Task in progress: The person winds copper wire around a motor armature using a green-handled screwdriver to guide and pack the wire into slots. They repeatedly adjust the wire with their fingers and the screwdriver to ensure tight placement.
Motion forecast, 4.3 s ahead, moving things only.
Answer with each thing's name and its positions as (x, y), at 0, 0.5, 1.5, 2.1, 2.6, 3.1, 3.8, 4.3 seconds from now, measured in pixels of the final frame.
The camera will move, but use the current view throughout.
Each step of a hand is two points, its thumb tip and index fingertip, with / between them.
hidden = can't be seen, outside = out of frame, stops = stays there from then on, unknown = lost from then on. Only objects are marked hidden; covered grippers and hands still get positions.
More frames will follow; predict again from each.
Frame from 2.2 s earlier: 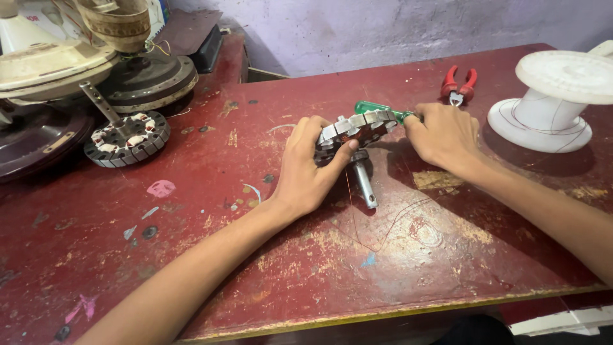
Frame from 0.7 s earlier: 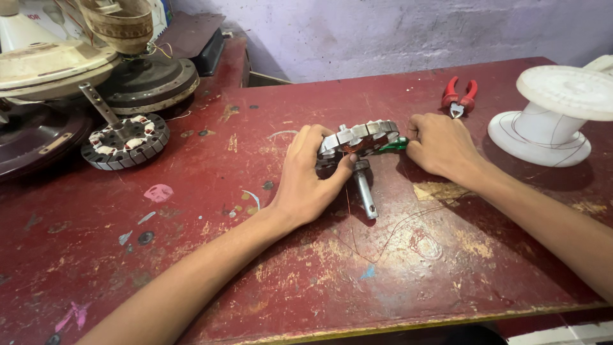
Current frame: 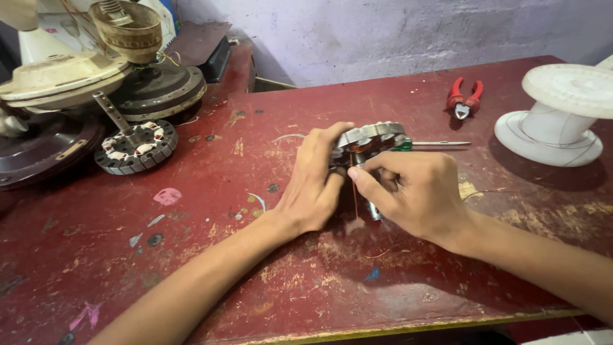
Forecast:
thin copper wire: (354, 187) (361, 167) (421, 106) (502, 61) (498, 74) (494, 91) (359, 168) (363, 164)
left hand: (336, 174)/(346, 125) (346, 189)/(362, 151) (349, 190)/(363, 151) (347, 190)/(360, 154) (342, 186)/(353, 155) (358, 175)/(359, 156) (343, 181)/(358, 146) (343, 188)/(363, 149)
right hand: (361, 171)/(368, 172) (365, 174)/(367, 178) (467, 85)/(455, 86) (545, 55)/(534, 45) unknown

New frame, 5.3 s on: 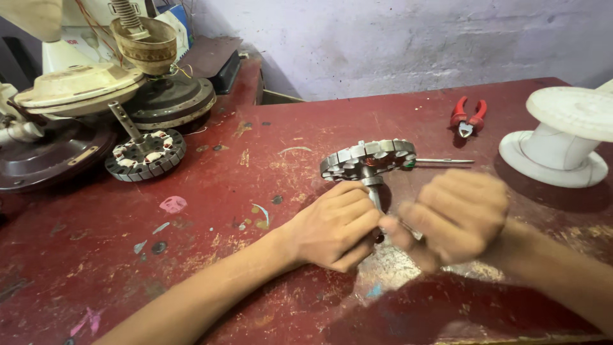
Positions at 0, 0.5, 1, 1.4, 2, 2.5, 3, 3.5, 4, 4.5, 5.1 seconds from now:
slotted metal motor armature with shaft: (369, 163) (353, 164) (352, 163) (349, 162) (366, 160) (365, 161) (374, 160) stops
thin copper wire: (385, 218) (391, 181) (403, 160) (407, 148) (403, 159) (393, 164) (396, 147) (386, 149) (380, 149) (380, 169) (372, 157)
left hand: (373, 239)/(375, 219) (378, 230)/(378, 211) (378, 226)/(391, 170) (373, 222)/(388, 164) (351, 194)/(364, 158) (362, 193)/(359, 166) (362, 182)/(358, 147) (373, 207)/(373, 184) (372, 205)/(370, 186) (369, 194)/(368, 184) (374, 182)/(348, 148)
right hand: (390, 216)/(407, 211) (396, 156)/(425, 143) (418, 132)/(441, 131) (429, 118)/(452, 118) (425, 144)/(447, 143) (418, 140)/(413, 148) (420, 119)/(418, 122) (393, 102)/(397, 112) (384, 113)/(388, 114) (382, 130)/(377, 137) (379, 139)/(376, 141)

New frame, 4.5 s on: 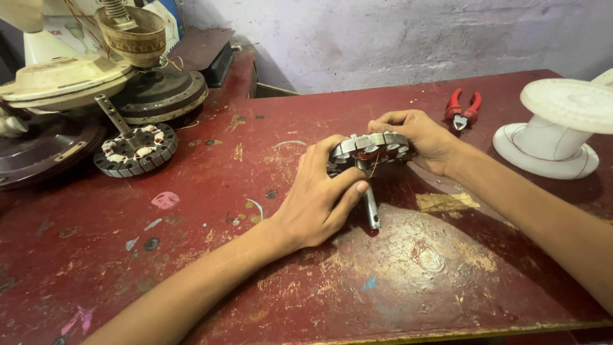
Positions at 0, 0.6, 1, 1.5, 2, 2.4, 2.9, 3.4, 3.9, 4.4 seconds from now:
slotted metal motor armature with shaft: (369, 155) (367, 154) (360, 155) (356, 155) (357, 156) (360, 154) (365, 154) (362, 154) stops
thin copper wire: (374, 163) (367, 150) (365, 147) (365, 140) (363, 158) (385, 137) (381, 142) (371, 146) (359, 139) (361, 135)
left hand: (363, 188)/(362, 178) (368, 176)/(342, 142) (366, 165)/(350, 140) (362, 167)/(347, 140) (367, 174)/(347, 143) (361, 163)/(350, 139) (365, 161)/(356, 135) (361, 161)/(352, 137) (350, 163)/(351, 137) (358, 162)/(345, 140)
right hand: (376, 124)/(371, 131) (374, 133)/(370, 134) (368, 125)/(364, 133) (386, 116)/(378, 117) (385, 118)/(385, 120) (392, 131)/(391, 133) (384, 133)/(385, 141) (373, 115)/(386, 125) (364, 147)/(355, 151) (352, 120)/(370, 135)

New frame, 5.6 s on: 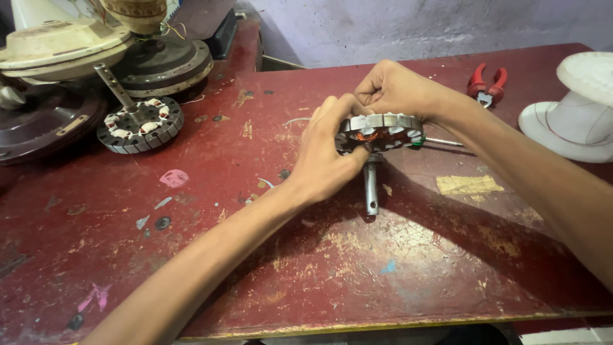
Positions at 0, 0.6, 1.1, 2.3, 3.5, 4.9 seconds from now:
slotted metal motor armature with shaft: (377, 135) (379, 134) (378, 135) (382, 134) (360, 139) (383, 126)
thin copper wire: (365, 134) (361, 133) (361, 132) (376, 100) (367, 155) (368, 138)
left hand: (360, 148)/(361, 120) (382, 136)/(363, 116) (374, 139)/(355, 121) (378, 139)/(355, 122) (368, 149)/(371, 112) (357, 144)/(374, 110)
right hand: (356, 111)/(385, 115) (356, 106)/(391, 101) (369, 112)/(407, 87) (373, 81)/(387, 94) (379, 156)/(389, 160) (391, 174)/(397, 174)

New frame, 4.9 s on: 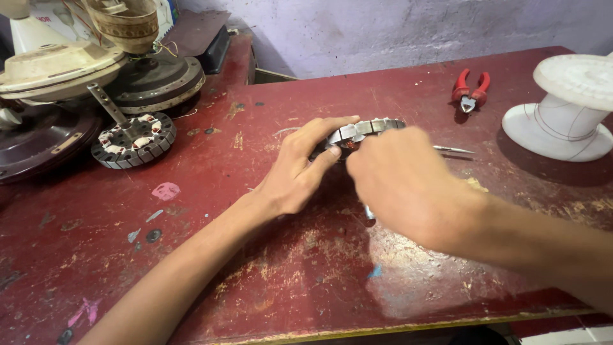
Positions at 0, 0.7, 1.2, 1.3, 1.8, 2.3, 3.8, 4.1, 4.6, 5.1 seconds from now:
slotted metal motor armature with shaft: (362, 133) (363, 139) (362, 140) (358, 132) (347, 143) (340, 152) (363, 194) (365, 194) (346, 150) (351, 146)
thin copper wire: (351, 146) (415, 186) (351, 151) (358, 160) (396, 211) (399, 210) (392, 210) (393, 211) (405, 211) (403, 212)
left hand: (338, 152)/(354, 118) (346, 153)/(349, 120) (346, 160)/(348, 122) (355, 174)/(350, 120) (357, 181)/(335, 115) (349, 181)/(334, 104) (343, 177)/(336, 112) (342, 178)/(336, 116) (341, 179)/(338, 114) (344, 179)/(341, 114)
right hand: (374, 179)/(380, 180) (363, 210)/(367, 211) (349, 228)/(361, 222) (357, 203)/(377, 195) (352, 158)/(357, 125) (355, 161)/(354, 132) (349, 158)/(350, 142) (349, 155)/(352, 144) (364, 147)/(364, 137) (355, 159)/(349, 134)

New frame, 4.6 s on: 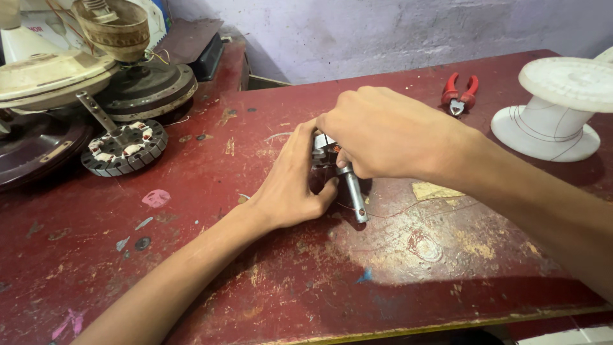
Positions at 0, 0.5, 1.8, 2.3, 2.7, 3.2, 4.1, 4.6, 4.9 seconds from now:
slotted metal motor armature with shaft: (334, 154) (339, 150) (329, 160) (328, 135) (348, 134) (333, 136) (350, 143) (345, 143) (344, 144)
thin copper wire: (393, 214) (391, 215) (339, 197) (333, 195) (329, 194) (347, 173) (377, 140) (421, 84) (338, 152)
left hand: (330, 183)/(325, 119) (334, 183)/(328, 119) (320, 186)/(325, 120) (330, 185)/(331, 135) (325, 174)/(328, 131) (308, 171)/(326, 143) (334, 180)/(338, 173) (341, 178)/(338, 174) (344, 180)/(338, 178)
right hand: (351, 151)/(351, 141) (342, 163)/(336, 138) (353, 163)/(342, 140) (320, 188)/(338, 175) (332, 223)/(357, 199) (339, 193)/(351, 191) (410, 122)/(415, 120) (461, 37)/(474, 27) (447, 40)/(460, 24)

